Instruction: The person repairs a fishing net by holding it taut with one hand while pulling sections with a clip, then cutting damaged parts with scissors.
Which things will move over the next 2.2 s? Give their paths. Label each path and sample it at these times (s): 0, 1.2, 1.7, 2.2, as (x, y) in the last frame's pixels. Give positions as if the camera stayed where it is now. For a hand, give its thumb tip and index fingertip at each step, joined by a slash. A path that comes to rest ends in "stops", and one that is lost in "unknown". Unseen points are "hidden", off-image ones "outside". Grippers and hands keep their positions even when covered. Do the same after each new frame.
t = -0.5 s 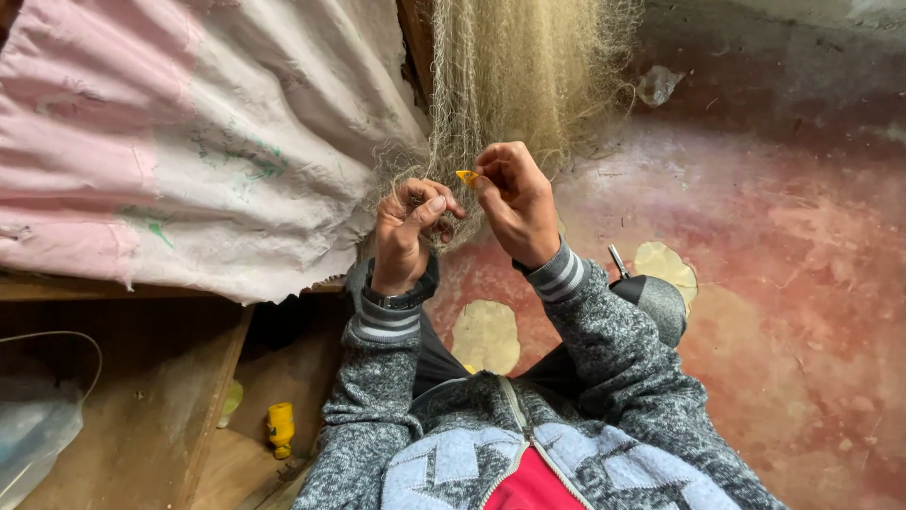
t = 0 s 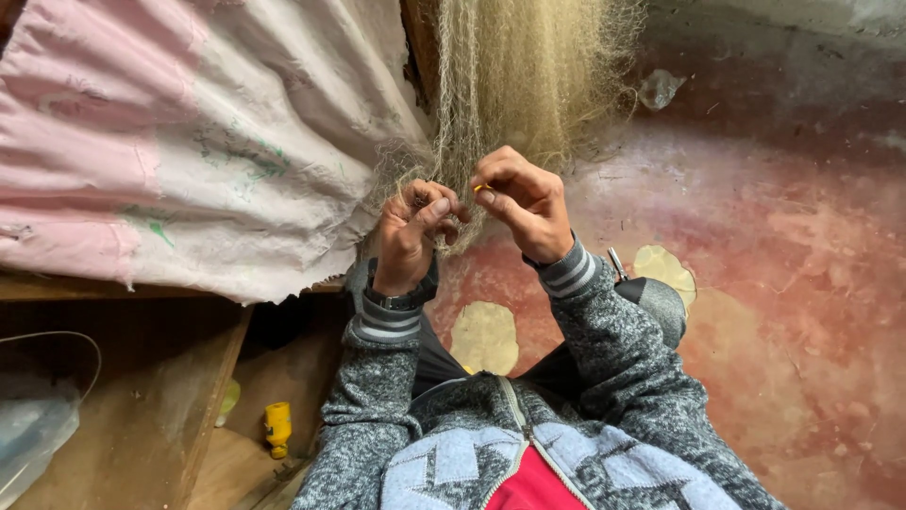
small yellow clip: (481, 188) (501, 210) hidden hidden
pale fishing net: (507, 92) (491, 102) (484, 99) (461, 113)
left hand: (447, 199)/(438, 215) (407, 192)/(407, 213) (373, 182)/(376, 200) (380, 191)/(386, 207)
right hand: (476, 191)/(470, 186) (491, 215)/(480, 207) (494, 239)/(480, 247) (456, 265)/(454, 271)

